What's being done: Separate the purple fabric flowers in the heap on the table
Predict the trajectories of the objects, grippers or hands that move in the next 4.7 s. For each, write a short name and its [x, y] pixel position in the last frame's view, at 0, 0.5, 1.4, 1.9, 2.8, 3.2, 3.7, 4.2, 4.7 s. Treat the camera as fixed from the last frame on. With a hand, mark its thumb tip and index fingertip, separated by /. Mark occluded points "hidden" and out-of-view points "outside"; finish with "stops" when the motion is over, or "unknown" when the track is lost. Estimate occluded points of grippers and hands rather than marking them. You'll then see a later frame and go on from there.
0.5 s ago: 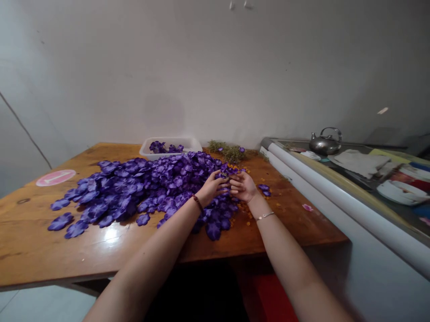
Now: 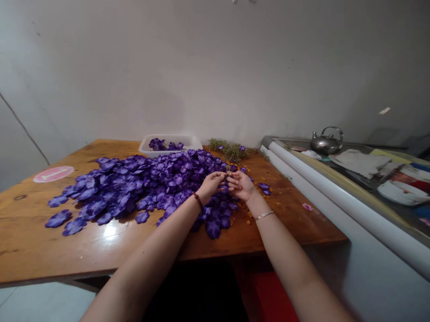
small green sprig with purple fabric flowers: [228, 176] [229, 174] [234, 172] [231, 172] [233, 173] [234, 174] [237, 173] [234, 172] [232, 171]
left hand: [226, 173]/[225, 176] [226, 174]/[224, 175] [222, 193]/[223, 179] [222, 179]/[223, 175] [219, 178]/[221, 175] [224, 181]/[224, 183] [223, 190]/[222, 192] [221, 178]/[219, 178] [222, 182]/[219, 181]
right hand: [230, 174]/[230, 175] [228, 172]/[227, 171] [236, 166]/[236, 167] [224, 172]/[232, 177] [221, 179]/[231, 179] [223, 176]/[233, 178] [226, 174]/[236, 177] [223, 174]/[234, 177] [221, 177]/[231, 179]

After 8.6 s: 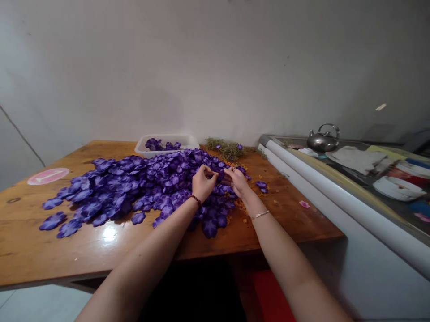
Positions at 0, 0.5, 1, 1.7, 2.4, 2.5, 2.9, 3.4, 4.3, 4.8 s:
small green sprig with purple fabric flowers: [228, 170] [229, 170] [229, 171] [220, 175] [220, 173] [220, 173] [220, 175] [224, 171] [228, 170] [231, 173]
left hand: [217, 175]/[211, 174] [220, 173]/[212, 174] [225, 180]/[215, 171] [218, 171]/[213, 169] [217, 172]/[209, 171] [216, 172]/[209, 171] [217, 174]/[210, 172] [214, 171]/[206, 171] [217, 177]/[215, 175] [214, 176]/[213, 174]
right hand: [222, 170]/[230, 173] [219, 172]/[228, 174] [221, 172]/[229, 174] [215, 180]/[222, 181] [216, 172]/[219, 180] [216, 172]/[219, 180] [215, 174]/[220, 182] [222, 165]/[221, 172] [218, 174]/[230, 175] [224, 190]/[229, 184]

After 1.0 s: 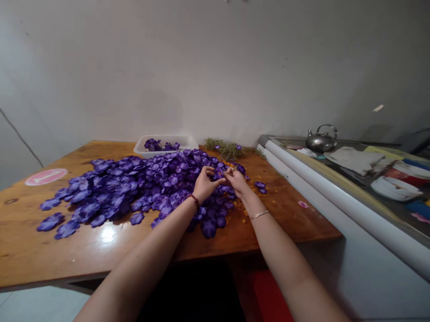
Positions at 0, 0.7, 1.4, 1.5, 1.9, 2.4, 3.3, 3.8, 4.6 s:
small green sprig with purple fabric flowers: [228, 172] [219, 175] [219, 174] [219, 174] [219, 176] [223, 172] [227, 171] stops
left hand: [223, 180]/[214, 172] [217, 172]/[211, 170] [215, 172]/[208, 171] [215, 172]/[208, 172] [216, 174]/[209, 172] [212, 172]/[205, 172] [216, 177]/[213, 175] [213, 176]/[212, 175] [216, 178]/[216, 180]
right hand: [220, 172]/[228, 174] [214, 181]/[221, 182] [215, 173]/[218, 181] [215, 173]/[218, 180] [213, 175]/[219, 182] [221, 166]/[219, 172] [217, 174]/[228, 175] [223, 191]/[228, 184] [221, 177]/[226, 177]

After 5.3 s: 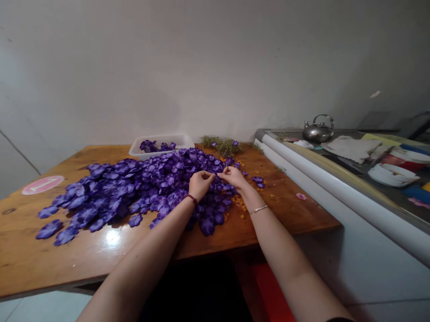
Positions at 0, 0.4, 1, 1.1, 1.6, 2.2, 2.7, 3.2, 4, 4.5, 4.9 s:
small green sprig with purple fabric flowers: [225, 167] [232, 166] [233, 167] [233, 167] [234, 168] [227, 166] [223, 167] stops
left hand: [214, 175]/[213, 178] [221, 184]/[221, 185] [216, 184]/[217, 182] [225, 191]/[225, 191] [229, 192]/[227, 193] [216, 177]/[218, 176] [214, 180]/[209, 177] [212, 180]/[208, 176] [212, 175]/[207, 173] stops

